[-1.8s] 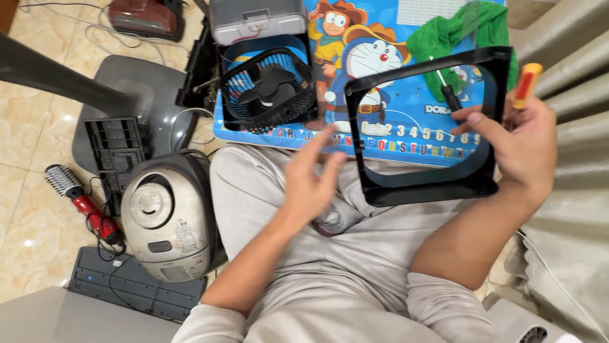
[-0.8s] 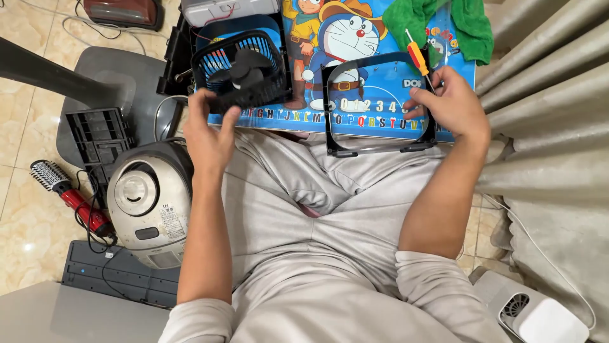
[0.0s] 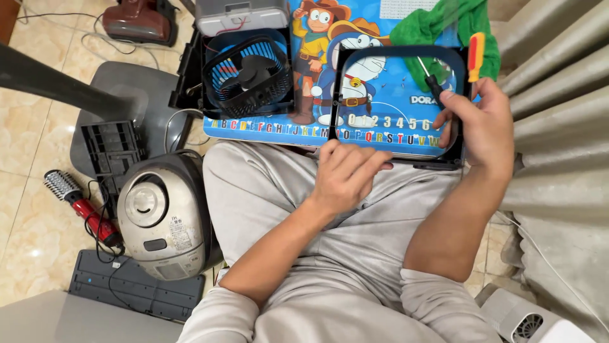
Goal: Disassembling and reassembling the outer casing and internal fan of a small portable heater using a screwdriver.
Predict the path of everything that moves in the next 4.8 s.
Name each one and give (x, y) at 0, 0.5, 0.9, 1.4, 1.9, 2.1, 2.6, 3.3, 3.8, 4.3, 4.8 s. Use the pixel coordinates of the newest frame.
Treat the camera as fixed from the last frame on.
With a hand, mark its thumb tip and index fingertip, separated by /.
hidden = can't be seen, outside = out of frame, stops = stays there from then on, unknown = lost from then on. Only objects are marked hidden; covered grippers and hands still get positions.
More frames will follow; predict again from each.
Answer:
yellow and red screwdriver: (473, 84) (508, 69) outside outside outside outside outside outside (249, 2) (252, 6) (210, 16)
black square casing frame: (400, 105) (437, 89) (513, 80) (581, 84) (439, 19) outside (346, 7) (318, 6) stops
black oblong base plate: (404, 162) (420, 160) (367, 100) (343, 86) (319, 115) stops
black fan with grille: (247, 75) (247, 75) (247, 75) (247, 75) (247, 75) (247, 75) (247, 75) (247, 75) (246, 90) (216, 82) (216, 82)
gray housing with orange strap: (242, 14) (242, 14) (242, 14) (242, 14) (242, 14) (242, 14) (242, 14) (233, 24) (232, 23) (237, 25) (253, 20)
left hand: (386, 160)/(387, 153) (398, 157)/(400, 154) (349, 112)/(347, 97) (346, 110)/(324, 82) (268, 135)/(260, 117) (239, 140)/(225, 130) (242, 142)/(217, 132) (270, 139)/(213, 114) (263, 134)/(218, 115) (189, 137)/(205, 108) (217, 62)/(213, 48)
right hand: (449, 96)/(458, 94) (485, 84)/(509, 91) outside outside (530, 7)/(525, 14) outside (392, 1)/outside (257, 47)/outside (244, 42)/(263, 8) (248, 43)/(265, 9) (219, 50)/(228, 5)

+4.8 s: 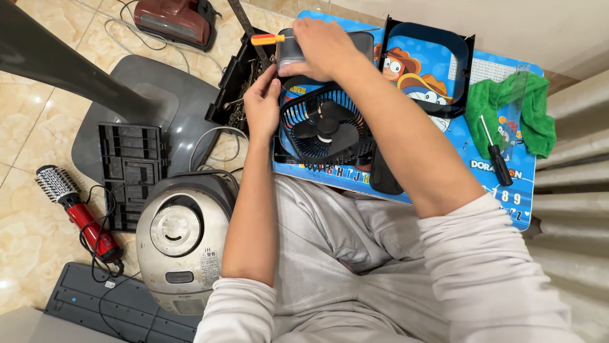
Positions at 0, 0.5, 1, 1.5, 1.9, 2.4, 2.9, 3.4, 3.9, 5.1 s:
yellow and red screwdriver: (282, 38) (303, 8) (272, 43) (273, 35) (273, 47) (264, 56) (269, 42) (270, 41) (280, 31) (287, 32)
black square casing frame: (321, 122) (317, 120) (323, 119) (330, 123) stops
gray housing with orange strap: (324, 53) (317, 43) (315, 42) (323, 39) (320, 47) (307, 55) (313, 49) (314, 47) (319, 41) (321, 43)
left hand: (276, 84)/(274, 68) (272, 84)/(272, 68) (276, 86)/(269, 68) (283, 91)/(282, 70) (283, 89)/(284, 78) (282, 87)/(283, 77) (283, 84)/(283, 87) (282, 84)/(282, 86) (287, 98)/(283, 72) (289, 86)/(286, 74)
right hand: (280, 72)/(303, 33) (289, 39)/(322, 25) (267, 65)/(286, 25) (267, 58)/(293, 22) (264, 67)/(293, 31) (254, 73)/(280, 38) (260, 63)/(287, 27) (262, 61)/(287, 30) (267, 53)/(295, 26) (273, 54)/(304, 37)

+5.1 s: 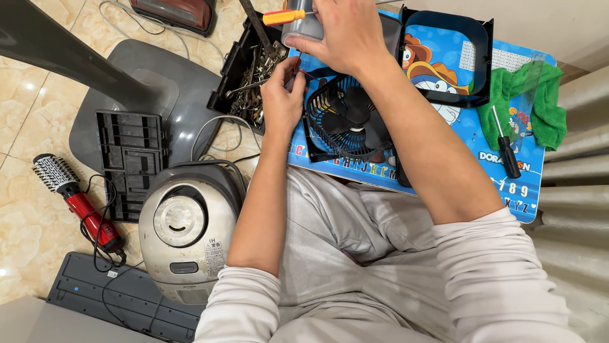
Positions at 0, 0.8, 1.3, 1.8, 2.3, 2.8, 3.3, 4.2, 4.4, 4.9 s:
yellow and red screwdriver: (303, 14) (313, 9) (392, 58) (548, 154) outside outside (590, 273) (505, 235) (485, 230) (492, 234)
black fan with grille: (351, 116) (351, 116) (372, 169) (391, 219) (410, 267) (380, 261) stops
gray housing with orange strap: (338, 26) (342, 25) (398, 69) (493, 143) outside (546, 283) (499, 227) (432, 175) (435, 180) (449, 193)
left hand: (302, 74)/(299, 60) (282, 62)/(286, 57) (285, 65)/(288, 64) (298, 143)/(308, 126) (415, 276)/(400, 213) (421, 257)/(420, 222) (469, 273)/(480, 181) (409, 205)/(412, 141) (405, 200)/(415, 147) (418, 200)/(429, 157)

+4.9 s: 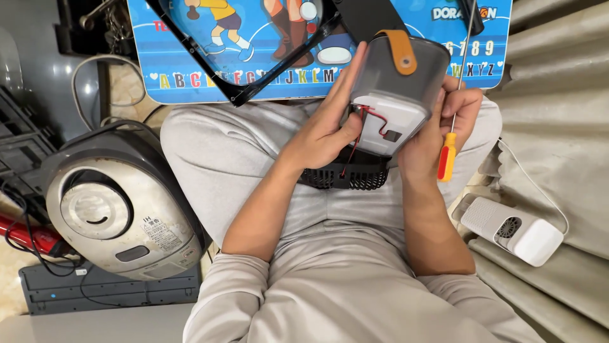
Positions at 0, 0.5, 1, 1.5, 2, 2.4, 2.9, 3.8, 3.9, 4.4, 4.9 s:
yellow and red screwdriver: (452, 131) (440, 126) (445, 135) (436, 139) (432, 150) (433, 161) (501, 203) (530, 197) (545, 229) (498, 230) (533, 188)
gray housing with orange strap: (396, 95) (385, 104) (382, 112) (382, 110) (381, 111) (383, 114) (384, 110) stops
left hand: (361, 119)/(362, 53) (383, 120)/(355, 43) (390, 134)/(359, 52) (383, 147)/(359, 54) (382, 150)/(357, 54) (378, 159)/(361, 62) (382, 142)/(360, 54) (383, 133)/(365, 56) (381, 127)/(365, 55) (375, 129)/(363, 70) (368, 117)/(370, 72)
right hand: (436, 96)/(448, 111) (416, 100)/(438, 105) (399, 104)/(448, 111) (381, 121)/(435, 118) (377, 129)/(432, 128) (374, 139)/(429, 144) (589, 294)/(495, 221) (499, 160)/(479, 172) (509, 184)/(493, 190) (477, 215)/(469, 197) (516, 174)/(507, 165)

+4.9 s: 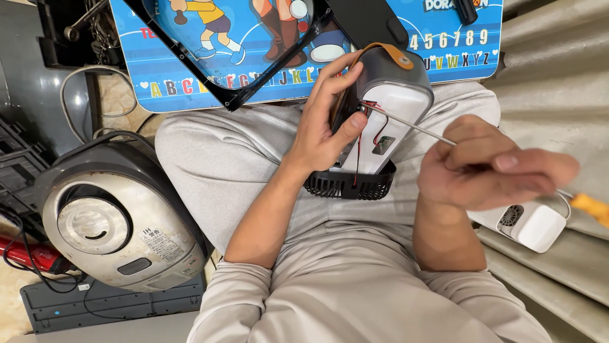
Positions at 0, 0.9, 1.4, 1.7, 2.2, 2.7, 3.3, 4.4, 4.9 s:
yellow and red screwdriver: (538, 183) (577, 252) (523, 204) (518, 218) (540, 104) (548, 95) (539, 75) (519, 168) (521, 186)
gray housing with orange strap: (384, 108) (372, 101) (359, 73) (363, 76) (364, 71) (376, 74) (369, 77) (388, 76) (397, 80)
left hand: (365, 115)/(365, 69) (350, 100)/(340, 60) (326, 85)/(290, 47) (335, 84)/(297, 48) (353, 98)/(304, 54) (374, 150)/(325, 59) (369, 150)/(323, 60) (385, 155)/(341, 68) (387, 155)/(352, 73)
right hand: (520, 169)/(510, 160) (582, 236)/(560, 198) (562, 234)/(535, 203) (484, 201)/(468, 189) (541, 107)/(501, 101) (560, 110)/(505, 100) (556, 82)/(493, 89) (597, 232)/(546, 168) (587, 262)/(547, 184)

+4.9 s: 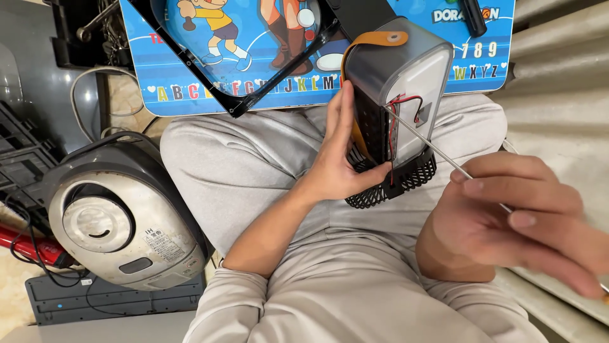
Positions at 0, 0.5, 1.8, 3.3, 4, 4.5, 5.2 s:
yellow and red screwdriver: (509, 210) (519, 248) (465, 194) (557, 141) (536, 128) (531, 126) (568, 127)
gray housing with orange strap: (396, 93) (394, 111) (375, 109) (409, 116) (424, 129) (429, 123) (420, 130)
left hand: (385, 166)/(351, 85) (377, 149)/(354, 83) (353, 114)/(345, 86) (407, 165)/(371, 92) (388, 137)/(390, 116) (376, 172)/(412, 117) (364, 177)/(391, 109)
right hand: (570, 291)/(535, 210) (523, 281)/(492, 216) (461, 200)/(408, 170) (586, 156)/(532, 137) (556, 127)/(513, 129) (537, 122)/(509, 126) (598, 131)/(540, 129)

